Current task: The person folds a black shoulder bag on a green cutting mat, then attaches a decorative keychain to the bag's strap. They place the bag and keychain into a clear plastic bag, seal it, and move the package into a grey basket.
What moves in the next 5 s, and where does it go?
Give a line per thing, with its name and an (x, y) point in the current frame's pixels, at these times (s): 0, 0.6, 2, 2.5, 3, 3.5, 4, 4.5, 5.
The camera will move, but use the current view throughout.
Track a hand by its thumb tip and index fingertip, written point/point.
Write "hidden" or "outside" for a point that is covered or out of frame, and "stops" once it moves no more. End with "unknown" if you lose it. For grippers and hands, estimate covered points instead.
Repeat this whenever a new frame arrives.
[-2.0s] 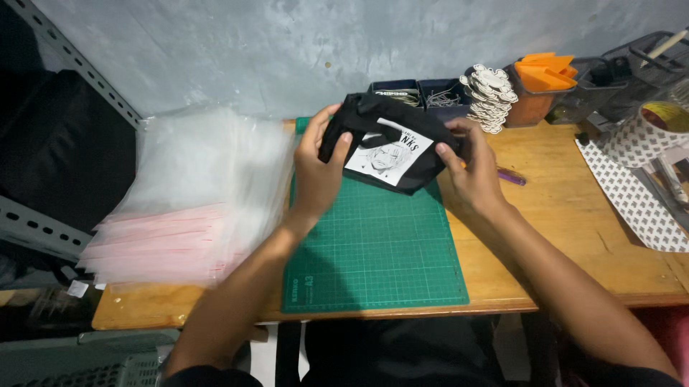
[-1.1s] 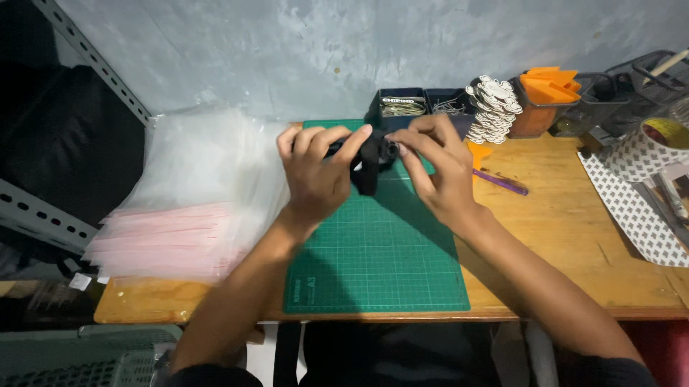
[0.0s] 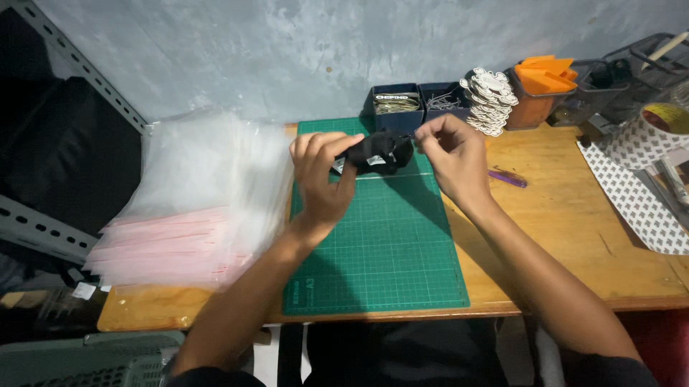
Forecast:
black shoulder bag with white print: (372, 154) (372, 148) (378, 160) (376, 160) (379, 164) (397, 214) (405, 227) stops
black bag strap: hidden hidden (424, 155) (444, 132) (448, 120) (446, 133) (397, 169) (391, 160) (389, 171)
left hand: (349, 154)/(363, 139) (326, 148)/(328, 135) (332, 158)/(338, 132) (336, 154)/(339, 135) (339, 158)/(343, 149) (352, 176)/(342, 171) (384, 190)/(375, 174) (376, 171)/(377, 166) (375, 188)/(378, 158)
right hand: (420, 135)/(417, 135) (433, 134)/(433, 137) (428, 134)/(417, 142) (432, 140)/(422, 130) (469, 103)/(442, 135) (444, 122)/(431, 140) (401, 181)/(420, 186) (404, 168)/(420, 182) (389, 169)/(388, 162)

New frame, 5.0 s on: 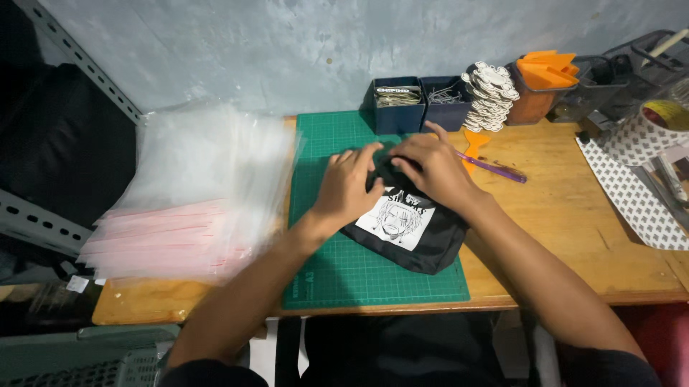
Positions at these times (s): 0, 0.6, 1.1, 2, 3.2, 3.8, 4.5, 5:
black shoulder bag with white print: (405, 220) (399, 218) (403, 222) (404, 224) (403, 226) (402, 227) (404, 224) (387, 214)
black bag strap: (392, 164) (393, 161) (401, 148) (399, 148) (398, 151) (392, 155) (397, 154) (383, 145)
left hand: (377, 181)/(380, 150) (367, 174)/(358, 164) (379, 154)/(379, 150) (386, 159)/(374, 160) (386, 160)/(382, 152) (384, 161)/(379, 152) (382, 161)/(381, 141) (345, 151)/(337, 124)
right hand: (392, 162)/(390, 155) (399, 163)/(396, 157) (401, 143)/(395, 136) (404, 139)/(400, 134) (392, 148)/(393, 139) (384, 153)/(387, 146) (394, 151)/(391, 140) (441, 162)/(443, 170)

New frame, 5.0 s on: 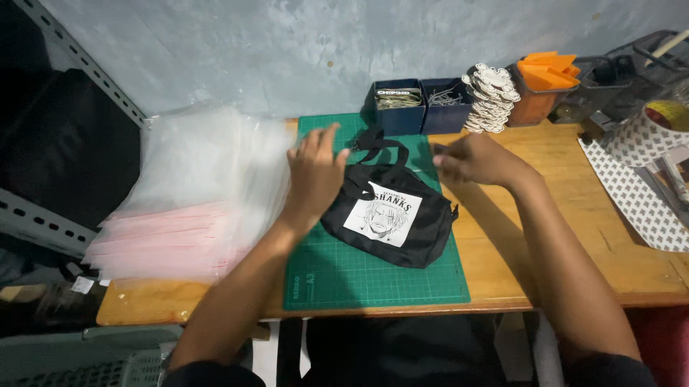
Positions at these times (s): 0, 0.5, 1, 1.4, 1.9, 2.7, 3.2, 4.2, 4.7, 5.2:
black shoulder bag with white print: (388, 216) (373, 180) (369, 175) (370, 171) (356, 172) (351, 169) (352, 169) (345, 167) stops
black bag strap: (383, 147) (405, 151) (410, 147) (413, 145) (424, 159) (420, 164) (406, 155) (438, 150) stops
left hand: (345, 154)/(337, 126) (398, 235)/(397, 186) (418, 223)/(416, 184) (394, 224)/(377, 193) (354, 213)/(344, 192) (389, 217)/(388, 188) (389, 218)/(389, 188) (389, 213)/(385, 199) (380, 202)/(380, 193) (385, 195)/(387, 192)
right hand: (441, 164)/(443, 171) (420, 188)/(437, 193) (424, 199)/(413, 177) (430, 193)/(425, 183) (462, 178)/(463, 173) (455, 180)/(447, 169) (420, 159)/(405, 159) (418, 207)/(410, 190) (408, 191)/(413, 191) (398, 206)/(397, 197)

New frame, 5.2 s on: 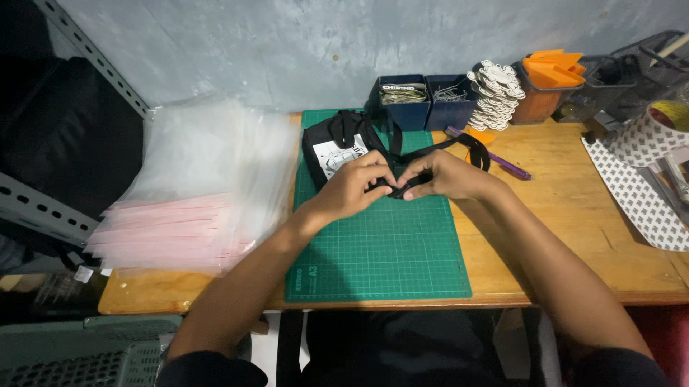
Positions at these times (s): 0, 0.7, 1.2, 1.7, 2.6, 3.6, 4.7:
black shoulder bag with white print: (346, 158) (346, 157) (348, 156) (349, 156) (349, 154) (348, 153) (343, 200)
black bag strap: (444, 145) (441, 145) (441, 145) (441, 144) (442, 142) (445, 142) (417, 149)
left hand: (390, 190)/(391, 186) (390, 189)/(393, 188) (389, 188)/(392, 189) (389, 190)/(395, 189) (385, 188)/(393, 184) (386, 192)/(393, 182) (409, 200)/(410, 193)
right hand: (403, 200)/(401, 192) (399, 202)/(395, 185) (397, 201)/(396, 184) (395, 204)/(392, 186) (396, 193)/(393, 177) (393, 195)/(388, 176) (416, 195)/(429, 197)

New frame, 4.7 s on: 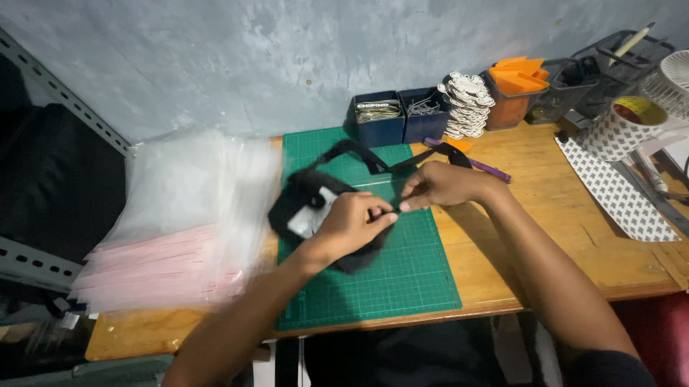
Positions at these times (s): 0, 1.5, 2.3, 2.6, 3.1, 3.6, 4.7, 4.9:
black shoulder bag with white print: (328, 220) (371, 259) stops
black bag strap: (393, 166) (375, 157) (376, 155) (376, 157) (374, 161) (379, 171) (364, 178) (362, 185)
left hand: (390, 216)/(391, 209) (322, 181)/(312, 157) (315, 171)/(318, 147) (308, 172)/(318, 152) (310, 181)/(307, 177) (311, 179)/(313, 175) (307, 182)/(300, 170) (307, 178)/(311, 168)
right hand: (397, 211)/(410, 211) (406, 235)/(383, 220) (434, 162)/(436, 141) (443, 156)/(442, 143) (438, 158)/(436, 146) (440, 153)/(436, 144) (403, 175)/(398, 162) (395, 178)/(398, 167)

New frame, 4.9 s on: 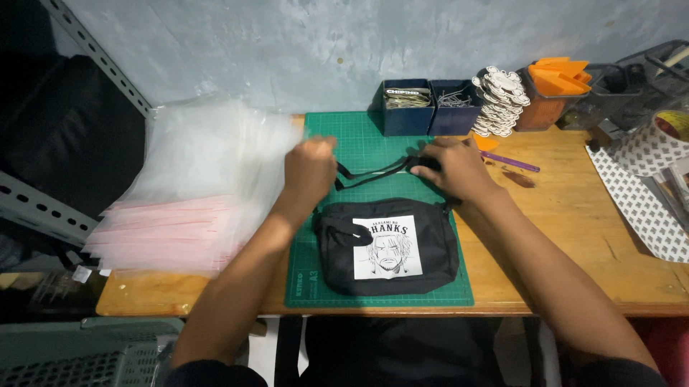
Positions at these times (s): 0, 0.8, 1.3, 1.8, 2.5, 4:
left hand: (327, 159)/(333, 149) (365, 181)/(385, 168) (382, 207)/(375, 195) (358, 194)/(350, 185) (364, 187)/(360, 181) (342, 166)/(343, 168)
right hand: (417, 168)/(421, 158) (391, 196)/(392, 192) (410, 175)/(386, 172) (401, 177)/(402, 175) (402, 182)/(411, 177) (412, 187)/(413, 179)

